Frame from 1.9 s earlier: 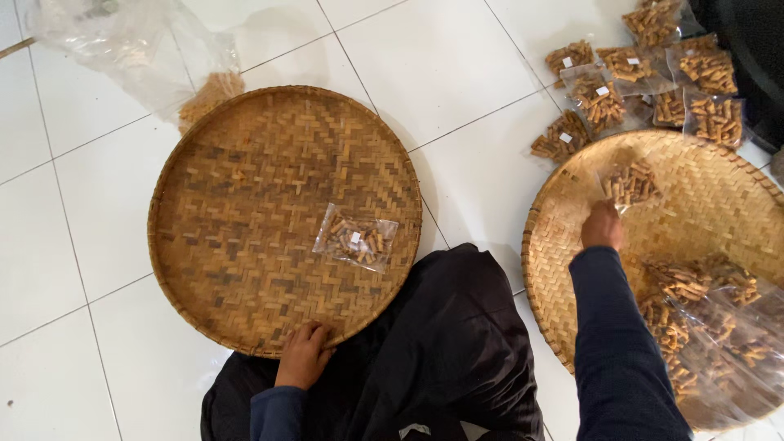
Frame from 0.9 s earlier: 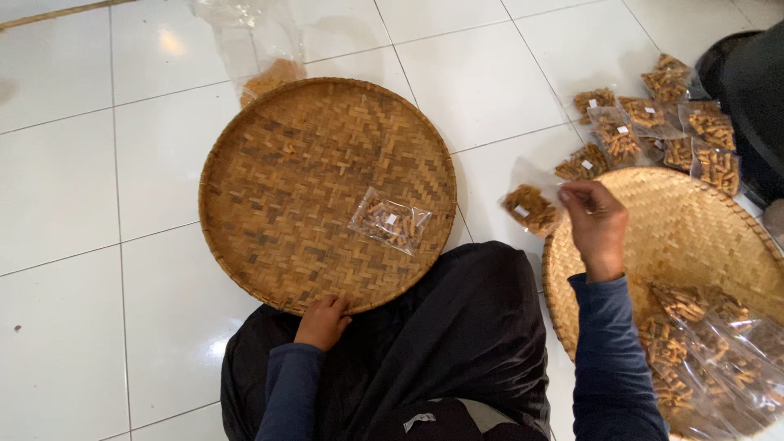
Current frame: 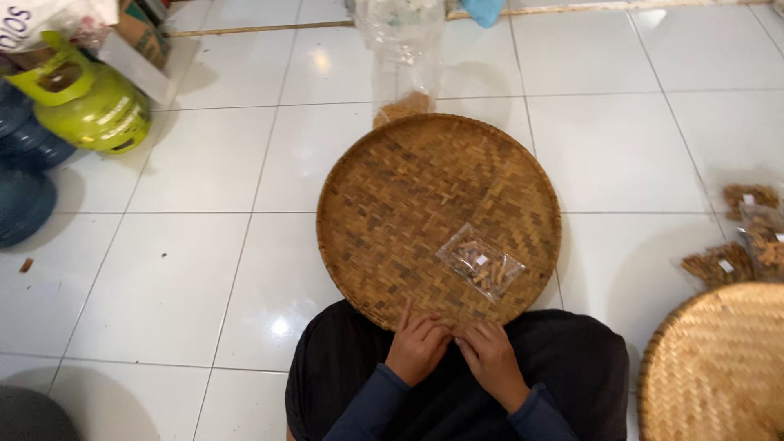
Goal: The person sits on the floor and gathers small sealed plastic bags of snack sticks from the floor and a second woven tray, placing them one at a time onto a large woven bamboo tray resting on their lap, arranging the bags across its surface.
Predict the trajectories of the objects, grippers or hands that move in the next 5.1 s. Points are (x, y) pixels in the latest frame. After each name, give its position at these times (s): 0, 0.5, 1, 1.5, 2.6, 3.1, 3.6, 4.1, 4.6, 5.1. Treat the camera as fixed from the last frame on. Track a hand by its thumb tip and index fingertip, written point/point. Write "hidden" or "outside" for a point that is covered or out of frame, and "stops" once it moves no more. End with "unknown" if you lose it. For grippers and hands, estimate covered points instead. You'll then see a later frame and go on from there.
large dark woven bamboo tray: (439, 224) (439, 224) (439, 224) (439, 224) (439, 224) (439, 224) (439, 224) (435, 216) (431, 210) (432, 209)
clear bag of snack sticks: (454, 327) (454, 329) (458, 324) (467, 236) (469, 272) (463, 266) (463, 259) (475, 236) (480, 231) (470, 237)
left hand: (446, 340)/(446, 334) (440, 330)/(436, 325) (436, 322)/(432, 320) (394, 293)/(391, 291) (412, 348)/(408, 346) (398, 342)/(397, 338) (399, 333)/(401, 328) (421, 320)/(421, 308) (427, 309)/(421, 293) (404, 297)/(404, 283)
right hand: (458, 341)/(457, 334) (471, 332)/(472, 327) (483, 321)/(483, 314) (499, 237)/(499, 232) (466, 293)/(480, 267) (464, 290)/(473, 269) (471, 283)/(481, 264) (483, 269)/(488, 247) (487, 264)/(494, 236) (481, 277)/(485, 266)

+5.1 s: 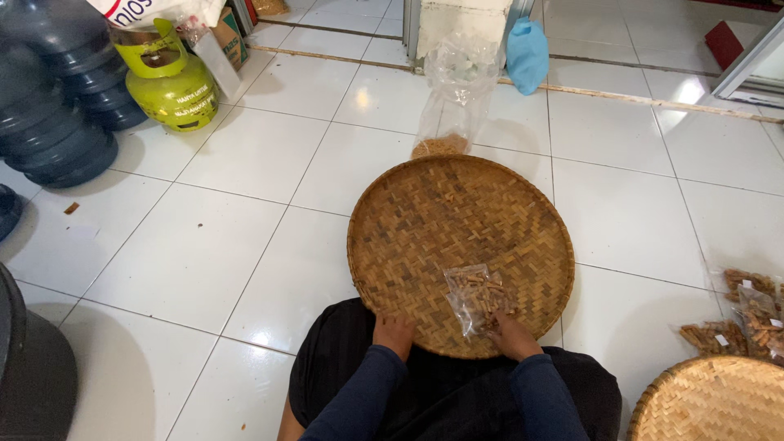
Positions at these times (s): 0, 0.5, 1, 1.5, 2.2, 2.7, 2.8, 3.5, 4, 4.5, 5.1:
large dark woven bamboo tray: (461, 256) (461, 263) (463, 266) (462, 263) (467, 264) (470, 266) (473, 266) (475, 259) (473, 253) (474, 249) (476, 244)
clear bag of snack sticks: (481, 292) (473, 302) (471, 310) (473, 307) (470, 311) (468, 314) (467, 314) (468, 305) (469, 295) (472, 289) (478, 281)
left hand: (406, 336)/(409, 323) (390, 352)/(395, 332) (394, 362)/(397, 344) (399, 364)/(401, 346) (427, 371)/(430, 351) (421, 379)/(424, 363) (418, 379)/(418, 363) (422, 363)/(425, 345) (427, 346)/(429, 334) (430, 339)/(432, 326) (432, 344)/(436, 328)
right hand: (486, 332)/(491, 322) (475, 347)/(482, 337) (475, 355)/(482, 349) (478, 354)/(486, 348) (459, 378)/(458, 357) (440, 383)/(445, 360) (435, 381)/(442, 356) (438, 362)/(436, 347) (447, 350)/(450, 338) (450, 341)/(455, 331) (461, 334)/(467, 324)

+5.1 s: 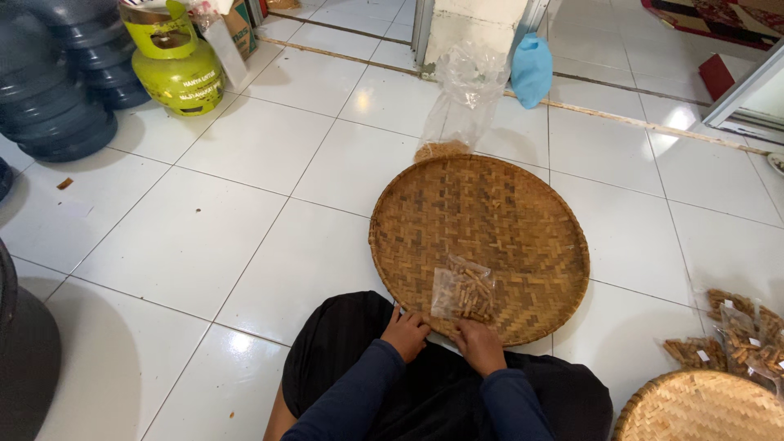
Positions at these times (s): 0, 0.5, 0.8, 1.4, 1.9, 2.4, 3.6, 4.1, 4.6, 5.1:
large dark woven bamboo tray: (479, 250) (480, 248) (479, 247) (481, 248) (480, 247) (480, 248) (481, 248) (478, 254) (480, 263) (485, 269)
left hand: (423, 346)/(427, 330) (421, 346)/(425, 326) (421, 345)/(425, 323) (422, 342)/(428, 312) (418, 335)/(424, 309) (416, 336)/(421, 315) (416, 342)/(422, 313) (409, 354)/(416, 326) (404, 366)/(409, 337) (434, 409)/(442, 391)
right hand: (452, 337)/(458, 328) (454, 336)/(461, 326) (453, 334)/(462, 327) (451, 332)/(461, 331) (451, 328)/(458, 318) (447, 336)/(453, 323) (449, 336)/(455, 330) (442, 347)/(447, 340) (431, 361)/(436, 347) (532, 367)/(541, 362)

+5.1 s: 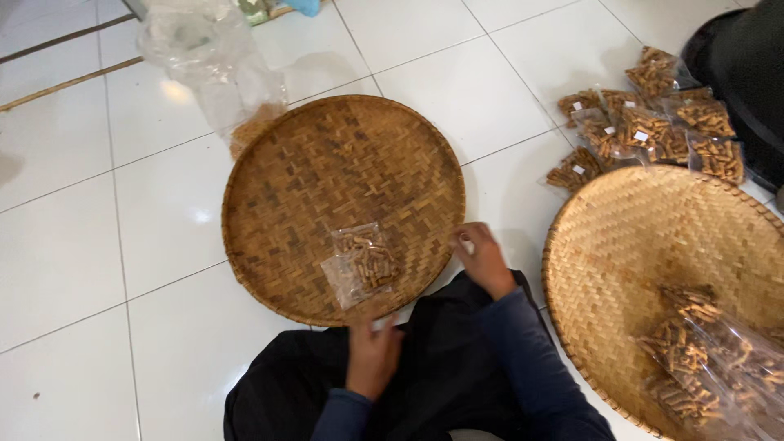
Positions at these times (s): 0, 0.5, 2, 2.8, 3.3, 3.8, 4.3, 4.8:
clear bag of snack sticks: (600, 135) (600, 135) (466, 159) (384, 217) stops
clear bag of snack sticks: (642, 131) (642, 131) (480, 164) (365, 251) stops
clear bag of snack sticks: (573, 170) (573, 170) (573, 170) (573, 170) (563, 175) (550, 180) (473, 192) (461, 197)
left hand: (396, 336)/(393, 318) (534, 372)/(539, 359) (528, 321)/(528, 310) (517, 321)/(520, 316) (511, 330)/(512, 325) (512, 323)/(514, 317) (495, 303)/(497, 298) (401, 333)/(398, 324)
right hand: (450, 242)/(455, 233) (574, 207)/(585, 197) (513, 159)/(517, 159) (528, 228)/(532, 219) (538, 208)/(558, 175) (514, 220)/(539, 209) (465, 236)/(466, 208) (444, 226)/(449, 213)

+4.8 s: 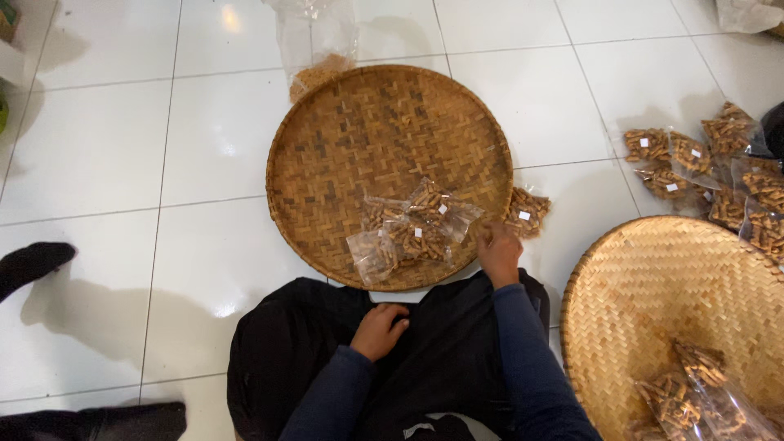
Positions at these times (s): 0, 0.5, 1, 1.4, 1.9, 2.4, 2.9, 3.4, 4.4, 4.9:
clear bag of snack sticks: (526, 213) (526, 213) (526, 213) (526, 213) (526, 213) (526, 213) (526, 213) (526, 213) (494, 213) (531, 208)
clear bag of snack sticks: (692, 157) (692, 157) (692, 157) (692, 157) (692, 157) (692, 157) (674, 166) (551, 182) (525, 196) (541, 200)
left hand: (405, 324)/(404, 314) (415, 339)/(411, 322) (416, 339)/(412, 323) (415, 337)/(412, 321) (459, 347)/(464, 339) (523, 369)/(525, 360) (521, 376)/(522, 366) (523, 325)/(521, 325) (525, 292)/(525, 289) (526, 280)/(527, 277)
right hand: (476, 233)/(484, 222) (478, 244)/(489, 232) (476, 245)/(487, 235) (475, 245)/(483, 235) (472, 252)/(478, 240) (618, 236)/(638, 216) (646, 200)/(681, 192) (544, 215)/(547, 202) (503, 235)/(507, 226) (556, 181)/(561, 183)

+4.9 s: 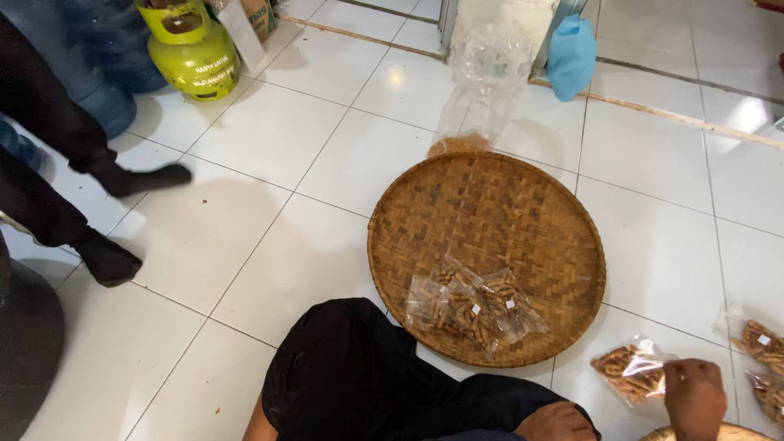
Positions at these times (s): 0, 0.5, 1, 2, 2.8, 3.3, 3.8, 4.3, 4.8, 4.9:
clear bag of snack sticks: (429, 303) (429, 303) (429, 303) (429, 303) (429, 303) (429, 303) (429, 303) (429, 303) (381, 292) (378, 286)
clear bag of snack sticks: (456, 276) (456, 276) (456, 276) (456, 276) (456, 276) (456, 276) (456, 276) (463, 292) (424, 281) (422, 279)
clear bag of snack sticks: (511, 304) (511, 304) (511, 304) (511, 304) (511, 304) (511, 304) (511, 304) (511, 304) (491, 311) (481, 296)
clear bag of snack sticks: (474, 315) (474, 315) (474, 315) (474, 315) (474, 315) (474, 315) (474, 315) (489, 327) (448, 315) (460, 317)
clear bag of snack sticks: (628, 371) (588, 285) (489, 321) (487, 324) (487, 324) (493, 316) (554, 307) (568, 322) stops
clear bag of snack sticks: (639, 367) (597, 276) (511, 263) stops
left hand: outside/(589, 440) (575, 440)/(567, 437) (544, 429)/(539, 424) (560, 435)/(561, 426) outside outside/(589, 437) (454, 338)/(457, 335) (478, 339)/(472, 308) (390, 328)/(393, 294) (386, 323)/(390, 290)
right hand: (662, 356)/(667, 361) (605, 304)/(608, 295) (483, 372)/(488, 369) (474, 386)/(479, 374) (478, 383)/(485, 371) (463, 366)/(466, 325) (552, 334)/(554, 314) (484, 325)/(503, 307) (421, 337)/(430, 308) (435, 340)/(443, 310)

